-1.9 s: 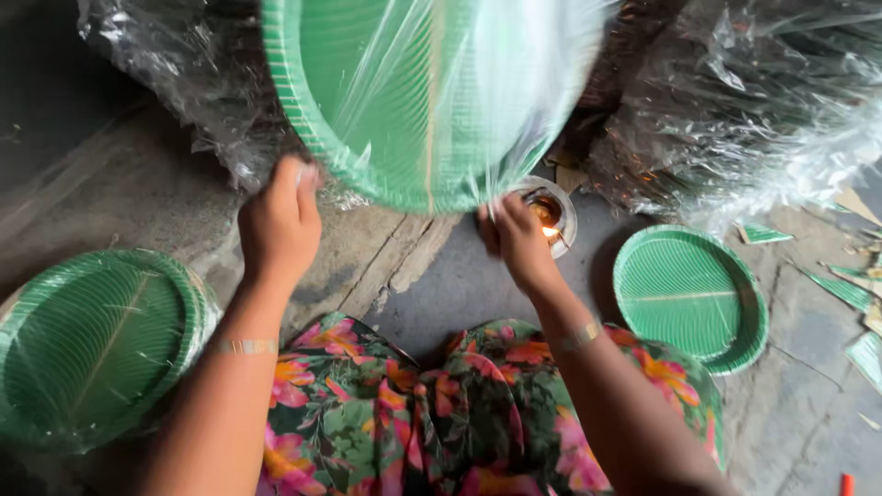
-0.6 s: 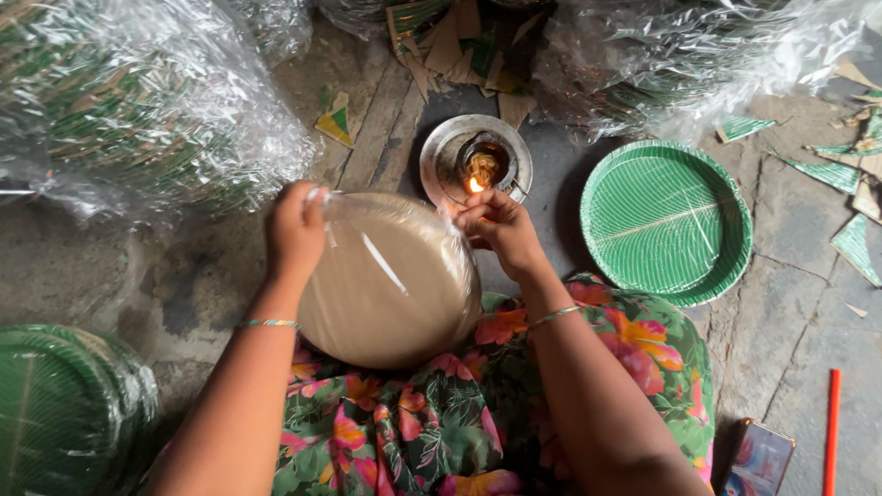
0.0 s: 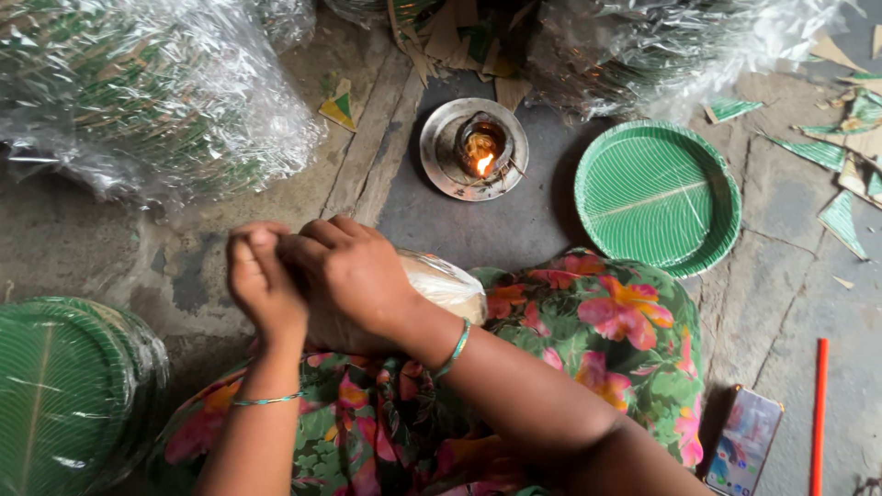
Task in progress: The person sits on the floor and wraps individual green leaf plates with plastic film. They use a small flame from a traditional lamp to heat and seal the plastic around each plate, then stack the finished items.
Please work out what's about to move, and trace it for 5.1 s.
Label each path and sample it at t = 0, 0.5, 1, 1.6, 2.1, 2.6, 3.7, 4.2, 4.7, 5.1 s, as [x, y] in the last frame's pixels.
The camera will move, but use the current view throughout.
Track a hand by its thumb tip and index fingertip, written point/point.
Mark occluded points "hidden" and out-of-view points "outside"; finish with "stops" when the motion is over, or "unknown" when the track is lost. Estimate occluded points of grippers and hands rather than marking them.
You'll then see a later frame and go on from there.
plastic-wrapped pack of green plates: [407, 300] [421, 253] [389, 249] [311, 234] [346, 236] [328, 351] [417, 247] [360, 246] [345, 279] [408, 249]
left hand: [258, 229]/[279, 234] [358, 279]/[340, 266] [330, 254]/[304, 246] [327, 299]/[291, 266] [304, 315]/[287, 296] [157, 362]/[151, 343] [340, 219]/[338, 222] [276, 204]/[274, 202] [374, 203]/[369, 207] [344, 233]/[339, 242]
right hand: [302, 268]/[288, 248] [499, 169]/[495, 177] [481, 188]/[479, 197] [449, 214]/[441, 188] [441, 296]/[445, 293] [544, 248]/[539, 248] [494, 188]/[503, 189] [452, 236]/[454, 220] [394, 230]/[394, 222] [489, 182]/[486, 190]

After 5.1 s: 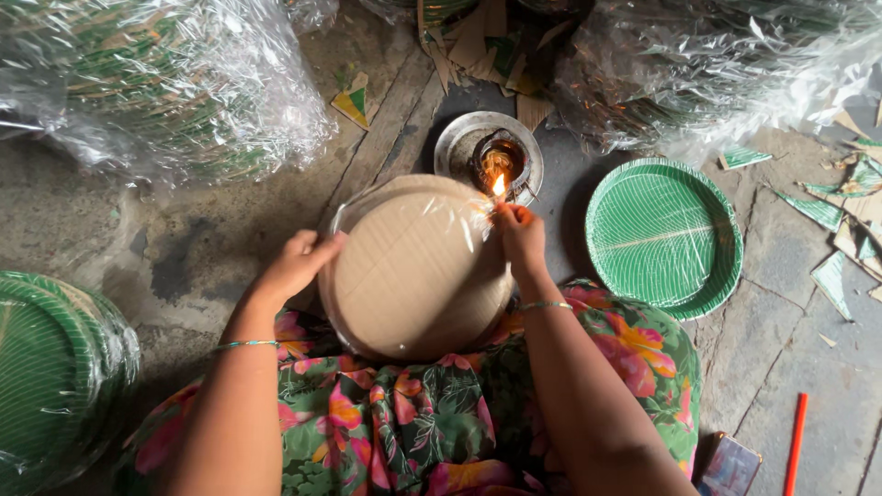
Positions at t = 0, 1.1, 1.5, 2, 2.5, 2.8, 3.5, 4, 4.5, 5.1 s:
plastic-wrapped pack of green plates: [416, 266] outside outside stops
plastic-wrapped pack of green plates: hidden hidden outside outside hidden [343, 305] [358, 283] [318, 296] [353, 303] [349, 214]
left hand: [344, 234]/[335, 240] [74, 392]/[57, 373] [79, 258]/outside outside unknown
right hand: [497, 198]/[492, 205] [454, 242]/[447, 234] [484, 243]/[479, 236] [492, 241]/[486, 233] [439, 222]/[454, 162] [395, 141]/[296, 140] [488, 222]/[459, 150] [442, 240]/[437, 226] [543, 311]/[527, 277] [488, 296]/[504, 290]

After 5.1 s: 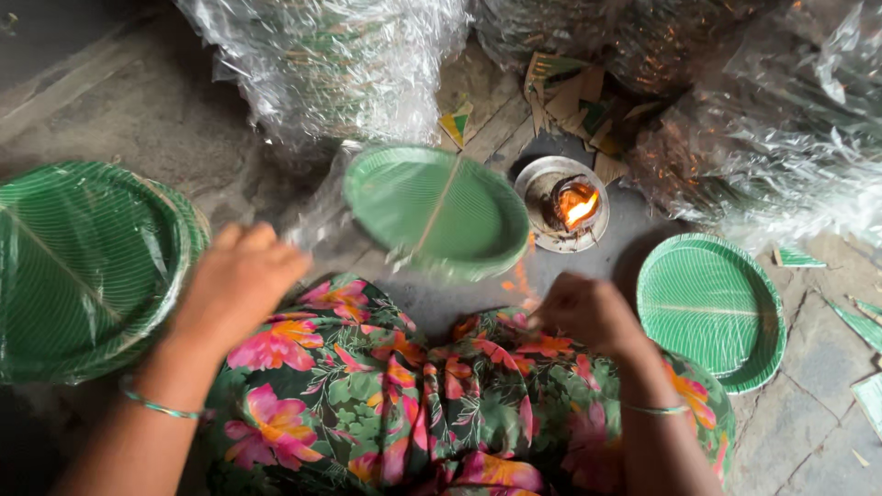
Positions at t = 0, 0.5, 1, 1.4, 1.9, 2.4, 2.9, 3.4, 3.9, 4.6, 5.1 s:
plastic-wrapped pack of green plates: [436, 211] [424, 232] [434, 216] [432, 254] [426, 302] [433, 294] [441, 289] [445, 278] [448, 274] [429, 216] [431, 221]
left hand: [279, 274]/[298, 267] [378, 247]/[331, 243] [377, 253]/[383, 256] [366, 255]/[358, 247] [427, 267]/[422, 210] [421, 253]/[424, 203] [426, 254]/[426, 202] [429, 255]/[427, 200] [434, 258]/[401, 195] [314, 315]/[311, 314] [408, 275]/[379, 285]
right hand: [537, 316]/[553, 315] [459, 277]/[495, 272] [509, 265]/[504, 276] [520, 299]/[536, 286] [505, 277]/[514, 272] [459, 303]/[461, 294] [458, 319]/[458, 297] [462, 321]/[462, 301] [446, 335]/[460, 289] [426, 311]/[426, 298] [476, 279]/[486, 290]

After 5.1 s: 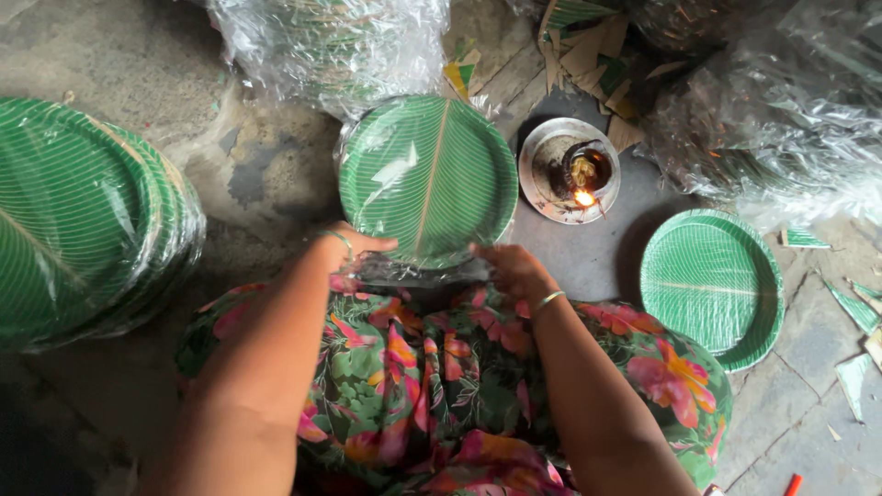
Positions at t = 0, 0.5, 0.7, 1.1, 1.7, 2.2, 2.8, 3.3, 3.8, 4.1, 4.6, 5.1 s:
plastic-wrapped pack of green plates: [427, 182] [453, 211] [555, 386] [485, 92] [459, 248] [463, 241] [463, 268] [477, 243] [446, 229] [443, 229] [416, 184] [425, 210]
left hand: [403, 240]/[371, 249] [370, 242]/[367, 239] [286, 300]/[289, 272] [369, 133]/[370, 121] [456, 145]/[448, 142] [463, 132]/[454, 130] [413, 142]/[419, 154] [422, 240]/[403, 214] [397, 200]/[368, 180] [378, 213]/[363, 162] [363, 245]/[369, 180] [322, 241]/[316, 232]
right hand: [473, 246]/[482, 257] [571, 265]/[556, 248] [825, 362]/[804, 338] [565, 197]/[551, 213] [547, 218]/[547, 211] [554, 210]/[566, 215] [444, 196]/[446, 181] [582, 205]/[576, 208] [558, 208]/[554, 216] [533, 245]/[550, 237] [488, 238]/[506, 214] [512, 290]/[521, 267]

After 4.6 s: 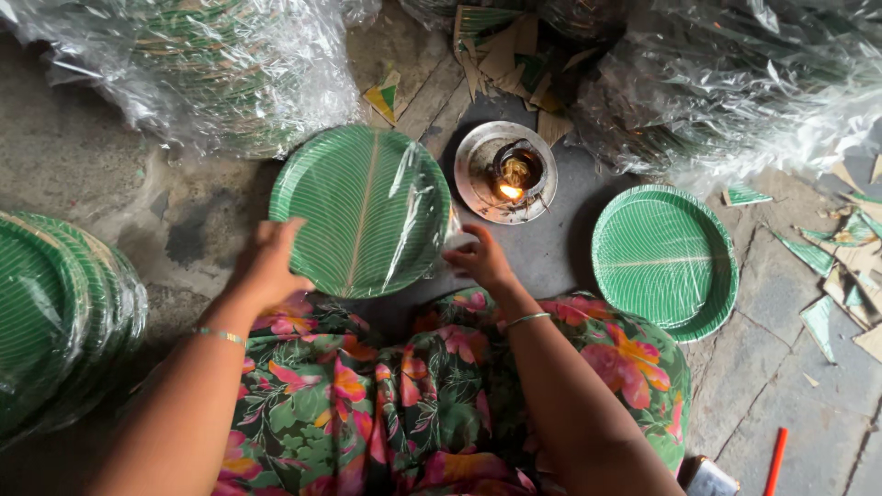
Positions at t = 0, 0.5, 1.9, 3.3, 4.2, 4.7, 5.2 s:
plastic-wrapped pack of green plates: [361, 211] [374, 234] [425, 263] [427, 255] outside outside [5, 308]
left hand: [317, 282]/[309, 217] [272, 286]/[266, 278] [365, 187]/[356, 191] [374, 239]/[332, 220] [65, 343]/[46, 315] outside outside
right hand: [444, 250]/[460, 223] [476, 298]/[480, 273] [514, 211]/[528, 212] [516, 207]/[512, 211] [471, 238]/[466, 227] [498, 239]/[491, 230] [490, 249]/[482, 240]

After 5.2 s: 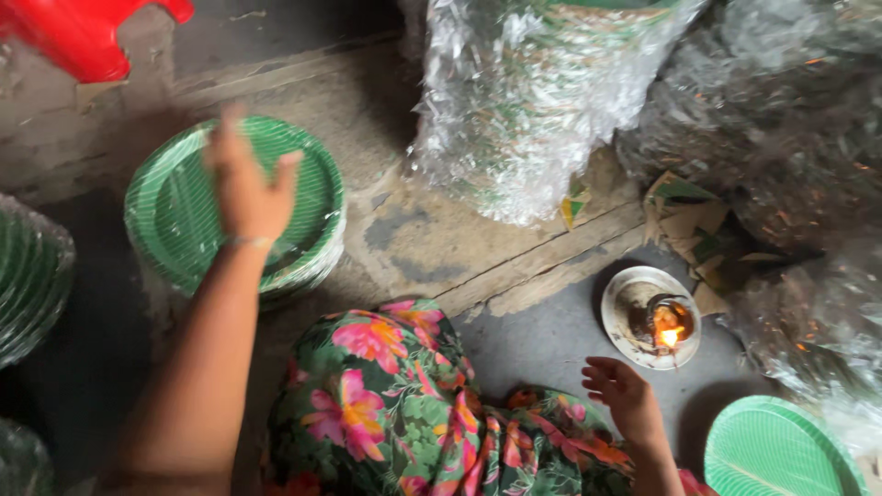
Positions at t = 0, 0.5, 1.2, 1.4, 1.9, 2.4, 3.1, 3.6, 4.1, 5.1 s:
plastic-wrapped pack of green plates: [593, 7] outside outside outside outside outside outside [560, 22] [654, 135] [487, 351]
tall stack of plate packs in loose plastic: [537, 99] [537, 99] [537, 99] [523, 102] [476, 74] [466, 81] [478, 119] stops
left hand: [297, 156]/[231, 106] outside outside [588, 56]/outside [587, 164]/[603, 148] [550, 194]/[554, 191] [410, 46]/outside unknown
right hand: [596, 374]/[590, 362] [584, 376]/[580, 366] [559, 379]/[558, 365] [549, 383]/[548, 369] [513, 401]/[514, 390] [511, 406]/[512, 391] [516, 403]/[518, 393] [513, 400]/[516, 392] [639, 330]/[691, 290] [496, 388]/[514, 385]

